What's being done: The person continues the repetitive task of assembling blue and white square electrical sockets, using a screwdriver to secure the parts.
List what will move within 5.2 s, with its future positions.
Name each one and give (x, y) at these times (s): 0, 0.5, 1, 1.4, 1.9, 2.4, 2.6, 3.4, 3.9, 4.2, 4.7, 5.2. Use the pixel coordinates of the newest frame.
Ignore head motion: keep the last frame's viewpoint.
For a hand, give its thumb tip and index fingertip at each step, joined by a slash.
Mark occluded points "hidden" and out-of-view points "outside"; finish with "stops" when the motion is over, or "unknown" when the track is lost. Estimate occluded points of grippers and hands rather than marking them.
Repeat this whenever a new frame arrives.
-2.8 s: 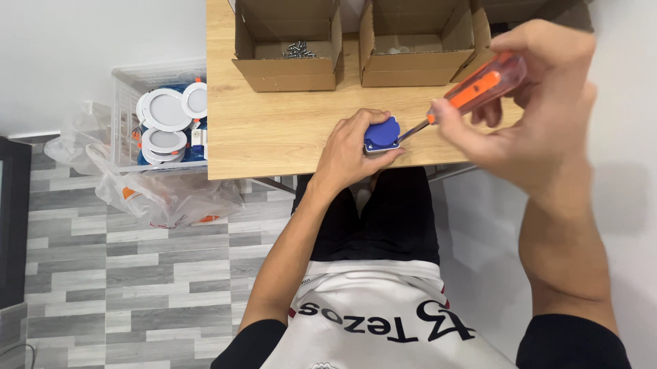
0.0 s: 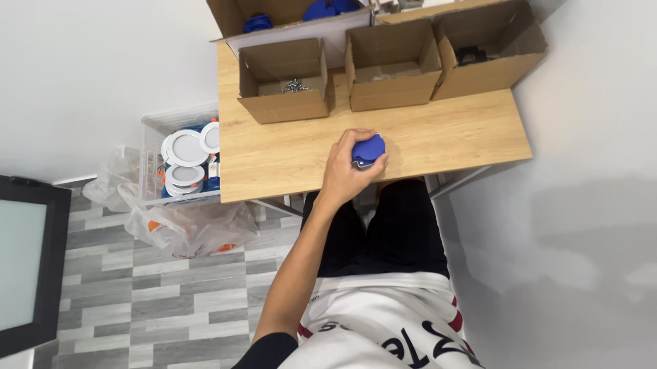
orange-handled screwdriver: hidden hidden (530, 178) (392, 151) (399, 144) (391, 140) stops
assembled blue and white socket: (368, 151) (368, 151) (295, 160) (278, 157) (282, 168) (312, 170) (330, 174) (343, 168) (359, 161) (354, 169) (342, 193) (337, 254)
left hand: (389, 164)/(374, 143) (383, 173)/(374, 140) (313, 178)/(294, 144) (257, 150)/(295, 156) (304, 187)/(277, 155) (317, 184)/(318, 177) (332, 187)/(338, 186) (352, 197)/(343, 153) (362, 190)/(343, 132) (342, 170)/(351, 144) (360, 218)/(345, 171) (338, 230)/(359, 234)

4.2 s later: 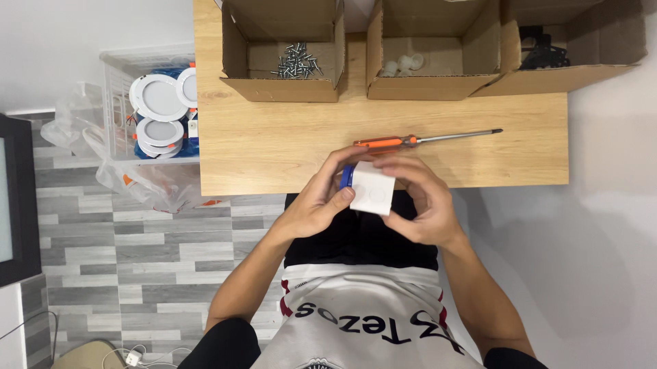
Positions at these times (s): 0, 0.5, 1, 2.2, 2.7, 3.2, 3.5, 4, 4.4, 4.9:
assembled blue and white socket: (370, 188) (350, 212) (334, 259) (186, 137) hidden hidden hidden hidden hidden hidden
left hand: (356, 194)/(368, 152) (369, 248)/(356, 184) (338, 235)/(360, 239) (161, 133)/(164, 130) (100, 73)/(90, 63) outside outside outside outside outside
right hand: (376, 216)/(385, 172) (374, 240)/(375, 203) (378, 241)/(375, 206) (412, 174)/(412, 152) (408, 161)/(421, 133) (412, 155)/(435, 127) (409, 153)/(434, 128) (417, 149)/(433, 128) (406, 159)/(433, 130) (413, 177)/(423, 158)

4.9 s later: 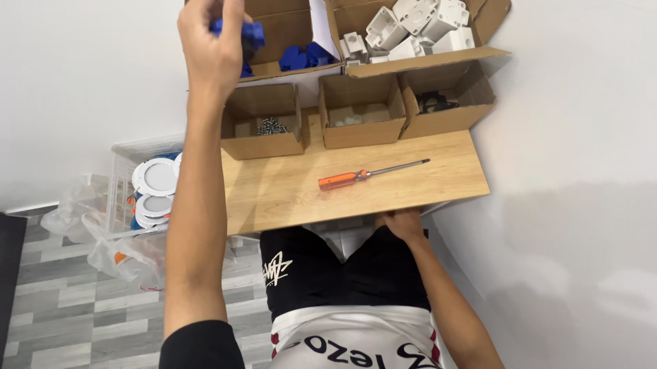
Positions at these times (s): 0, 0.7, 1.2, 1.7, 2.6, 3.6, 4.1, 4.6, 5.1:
blue socket cover with black insert: (239, 34) (302, 189) (326, 210) (343, 197) (337, 196) (337, 190) (333, 181) (337, 182) (341, 183)
black square gasket: hidden hidden hidden hidden hidden (445, 126) (349, 199) (339, 185) (342, 185)
left hand: (242, 0)/(243, 30) (318, 208)/(302, 175) (338, 221)/(342, 213) (358, 213)/(358, 212) (347, 209)/(343, 206) (347, 207)/(337, 183) (333, 204)/(334, 199) (331, 192)/(333, 192) (335, 195)/(340, 190)
right hand: (380, 213)/(386, 197) (414, 252)/(417, 241) (378, 195)/(377, 179) (354, 172)/(353, 161) (441, 114)/(457, 98) (457, 121)/(458, 121) (348, 189)/(352, 177) (357, 192)/(355, 175) (357, 186)/(352, 186)

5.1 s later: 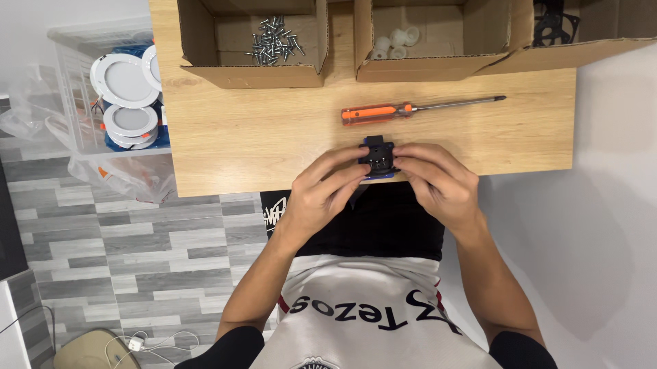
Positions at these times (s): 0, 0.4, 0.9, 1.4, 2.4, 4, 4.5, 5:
blue socket cover with black insert: (378, 159) (378, 159) (378, 158) (377, 157) (377, 161) (362, 164) (360, 159) (361, 156)
black square gasket: (379, 161) (379, 161) (379, 160) (377, 159) (376, 164) (361, 169) (361, 163) (362, 160)
left hand: (368, 176)/(375, 171) (367, 177)/(376, 173) (368, 177)/(374, 173) (368, 179)/(374, 174) (366, 185)/(369, 185) (378, 192)/(386, 142) (375, 189)/(380, 136) (374, 188)/(380, 134)
right hand: (399, 163)/(393, 163) (399, 161)/(394, 162) (397, 163)/(392, 163) (395, 169)/(389, 168) (401, 178)/(391, 179) (418, 124)/(420, 104) unknown

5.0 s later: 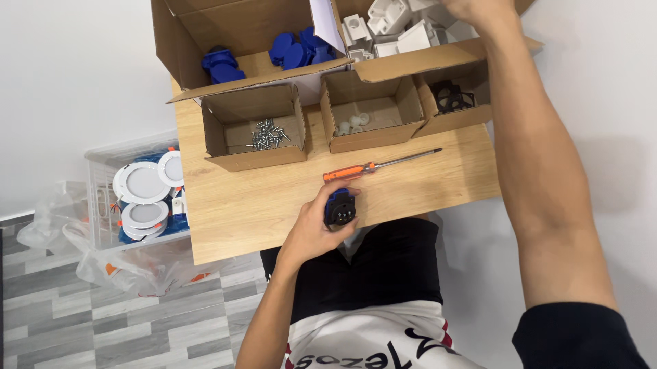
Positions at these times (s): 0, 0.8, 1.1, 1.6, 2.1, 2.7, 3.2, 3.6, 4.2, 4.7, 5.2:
blue socket cover with black insert: (341, 207) (316, 202) (317, 203) (356, 204) (362, 204) (364, 204) (363, 206) stops
black square gasket: (342, 210) (318, 204) (319, 205) hidden hidden hidden hidden hidden hidden hidden hidden
white square socket housing: (431, 4) (368, 202) (360, 209) (370, 206) (371, 200) (373, 199) (369, 204) (360, 204) (358, 206) (356, 211) (355, 213)
left hand: (355, 231)/(351, 189) (315, 221)/(307, 180) (311, 222)/(297, 184) (371, 226)/(356, 192) (375, 222)/(365, 184) (377, 222)/(371, 190) (370, 224)/(366, 201) (369, 222)/(366, 201) (374, 226)/(365, 199) (373, 227)/(365, 199) (373, 234)/(356, 194)
right hand: outside (375, 227)/(373, 185) (366, 230)/(363, 192) (364, 226)/(363, 191) (364, 221)/(363, 187) (367, 220)/(364, 187) (363, 222)/(364, 190) (375, 215)/(359, 191) (374, 204)/(358, 195) (360, 127)/(349, 125) (367, 134)/(353, 131)

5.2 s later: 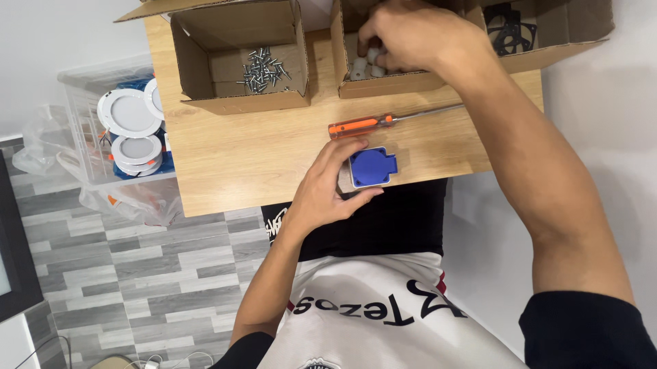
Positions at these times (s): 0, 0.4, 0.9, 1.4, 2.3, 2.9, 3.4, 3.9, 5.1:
orange-handled screwdriver: (395, 119) (395, 119) (395, 119) (395, 119) (395, 119) (395, 119) (395, 119) (395, 119) (390, 58)
blue socket cover with black insert: (372, 167) (371, 167) (370, 168) (363, 166) (362, 180) (370, 196) (353, 191) (345, 187) (340, 175)
white square socket housing: (363, 171) (363, 171) (362, 171) (359, 167) (371, 157) (366, 169) (358, 164) (344, 161) (329, 181)
small white cable grommet: (375, 54) (376, 43) (421, 126) (403, 162) (390, 167) hidden hidden hidden hidden
left hand: (382, 197)/(367, 148) (382, 195)/(368, 150) (379, 193)/(368, 152) (377, 188)/(362, 146) (373, 189)/(363, 166) (364, 201)/(375, 202) (360, 201)/(350, 179) (350, 193)/(349, 182) (352, 201)/(337, 161)
right hand: (388, 67)/(370, 62) (383, 60)/(369, 49) (416, 146)/(424, 135) (405, 177)/(405, 160) (391, 175)/(393, 166) (390, 157)/(398, 191) (387, 178)/(381, 177) (376, 150)/(377, 168) (395, 70)/(416, 44)

